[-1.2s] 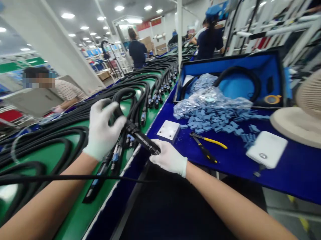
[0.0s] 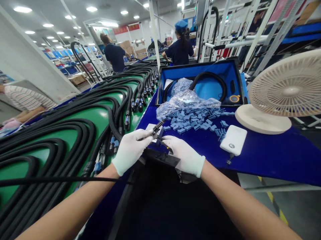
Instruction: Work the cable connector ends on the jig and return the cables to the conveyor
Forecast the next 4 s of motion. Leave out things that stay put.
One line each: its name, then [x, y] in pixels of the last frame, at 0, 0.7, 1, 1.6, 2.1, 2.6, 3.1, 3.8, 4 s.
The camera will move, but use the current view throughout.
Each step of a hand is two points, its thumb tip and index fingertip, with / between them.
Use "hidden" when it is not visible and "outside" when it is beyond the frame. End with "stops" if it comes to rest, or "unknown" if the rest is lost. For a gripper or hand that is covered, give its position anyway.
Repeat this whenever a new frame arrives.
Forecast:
black corrugated cable with connector: [112, 125] [118, 124] [117, 123] [121, 125] [118, 133] [119, 123] [96, 72] [109, 76] [117, 79]
yellow and black pliers: [164, 143] [166, 141] [168, 141] [190, 148] stops
left hand: [153, 137]/[155, 133] [161, 128]/[163, 125] [163, 126]/[162, 122] [168, 145]/[174, 141] [169, 153]/[175, 135] [158, 150]/[161, 156] [138, 108]/[137, 107] [145, 113]/[144, 112] [144, 113]/[143, 111]
right hand: [168, 155]/[160, 151] [168, 145]/[169, 146] [174, 148]/[171, 145] [171, 154]/[172, 140] [172, 160]/[170, 146] [169, 159]/[168, 144] [182, 131]/[180, 130] [174, 130]/[172, 127] [163, 128]/[162, 127]

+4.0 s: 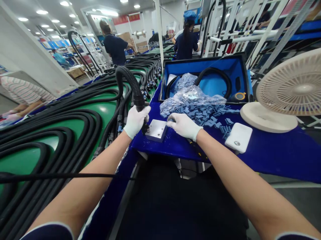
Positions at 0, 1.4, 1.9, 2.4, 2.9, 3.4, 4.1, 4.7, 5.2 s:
black corrugated cable with connector: hidden [71, 168] [55, 167] [95, 109] [114, 126] [113, 121] [115, 123] [118, 118] [119, 121]
yellow and black pliers: [195, 147] [195, 147] [195, 147] [195, 147] [192, 138] [174, 136] [175, 137] [184, 133] [209, 137]
left hand: [150, 108]/[149, 106] [51, 232]/[51, 225] [32, 214]/[38, 203] [113, 135]/[111, 127] [159, 137]/[159, 132] [164, 127]/[163, 122] [171, 121]/[171, 118] [175, 120]/[171, 114] [178, 141]/[184, 139]
right hand: [168, 124]/[167, 123] [149, 131]/[150, 130] [146, 136]/[146, 135] [141, 170]/[136, 159] [195, 147]/[198, 146] [178, 148]/[167, 144] [178, 148]/[172, 135] [191, 144]/[185, 136] [183, 147]/[184, 135]

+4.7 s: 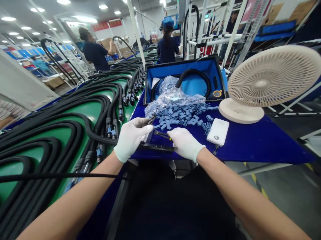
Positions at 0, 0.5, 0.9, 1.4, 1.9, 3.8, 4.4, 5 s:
black corrugated cable with connector: [89, 131] [91, 134] [93, 142] [92, 136] hidden hidden hidden hidden
black corrugated cable with connector: hidden hidden hidden hidden hidden [54, 168] [69, 149] [88, 125]
yellow and black pliers: [166, 136] [169, 146] stops
left hand: [152, 125]/[149, 120] [158, 145]/[164, 142] [161, 151]/[168, 146] [150, 147]/[152, 150] unknown
right hand: [173, 146]/[167, 139] [162, 151]/[164, 139] [162, 159]/[160, 140] [160, 156]/[163, 143] [166, 129]/[167, 124] [133, 138]/[133, 138] [128, 143]/[128, 142] [135, 175]/[134, 167]

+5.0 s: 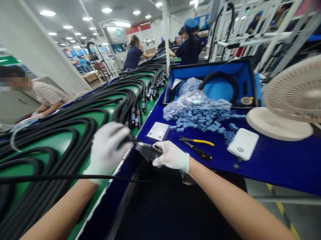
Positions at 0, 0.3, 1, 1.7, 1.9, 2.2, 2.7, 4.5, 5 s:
black corrugated cable with connector: [119, 113] [115, 128] [118, 119] [119, 117] [120, 117] [122, 118] [123, 116] [120, 64] [128, 71]
yellow and black pliers: [196, 145] [189, 140] [174, 136] [177, 138] [177, 137] [177, 136] [201, 142] stops
left hand: [132, 142]/[132, 134] [154, 145]/[157, 141] [163, 130]/[163, 125] [170, 122]/[172, 120] [172, 122]/[173, 120] [174, 123]/[172, 119] [175, 127]/[178, 121] [150, 104]/[149, 103] [153, 109]/[152, 108]
right hand: [152, 166]/[152, 158] [183, 153]/[187, 148] [176, 150]/[166, 144] [179, 145]/[176, 140] [177, 144]/[177, 139] [178, 142]/[177, 139] [178, 148]/[180, 141] [179, 131]/[177, 129] [160, 125]/[161, 126]

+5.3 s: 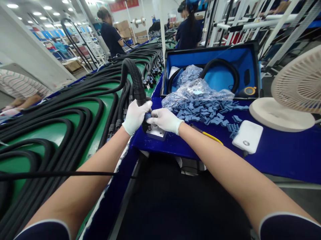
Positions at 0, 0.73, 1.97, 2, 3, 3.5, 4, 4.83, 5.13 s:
black corrugated cable with connector: [128, 63] [106, 124] hidden hidden hidden hidden hidden hidden hidden
black corrugated cable with connector: hidden [81, 135] [70, 102] [82, 103] [117, 110] [119, 110] [120, 109] [120, 110] [122, 106]
yellow and black pliers: [208, 136] [208, 136] [208, 136] [208, 136] [182, 139] [182, 140] [181, 139] [198, 131] [212, 135]
left hand: [151, 102]/[151, 101] [80, 157]/[76, 154] [120, 139]/[114, 127] [120, 139]/[114, 127] [168, 128]/[168, 121] [169, 132]/[171, 126] [172, 120]/[175, 117] [177, 114]/[176, 112] [186, 133]/[191, 125]
right hand: [149, 120]/[154, 123] [151, 126]/[151, 125] [144, 172]/[142, 164] [149, 170]/[148, 164] [184, 152]/[171, 140] [186, 152]/[175, 142] [186, 145]/[178, 138] [192, 147]/[193, 130] [187, 144]/[188, 133]

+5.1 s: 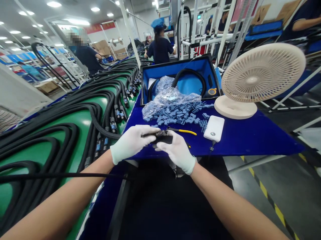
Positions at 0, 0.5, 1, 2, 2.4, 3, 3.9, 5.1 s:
black corrugated cable with connector: [95, 122] [98, 132] [98, 128] [81, 76] [86, 77] [64, 81] [67, 163] hidden
yellow and black pliers: [182, 133] [182, 133] [182, 133] [182, 133] [182, 133] [182, 133] [182, 133] [174, 132]
left hand: [155, 135]/[160, 129] [160, 144]/[164, 131] unknown
right hand: [157, 144]/[160, 136] [163, 152]/[158, 132] [153, 153]/[154, 140] [143, 127]/[141, 126] [128, 130]/[134, 129] [126, 134]/[134, 134] [130, 138]/[132, 138] [179, 138]/[180, 139]

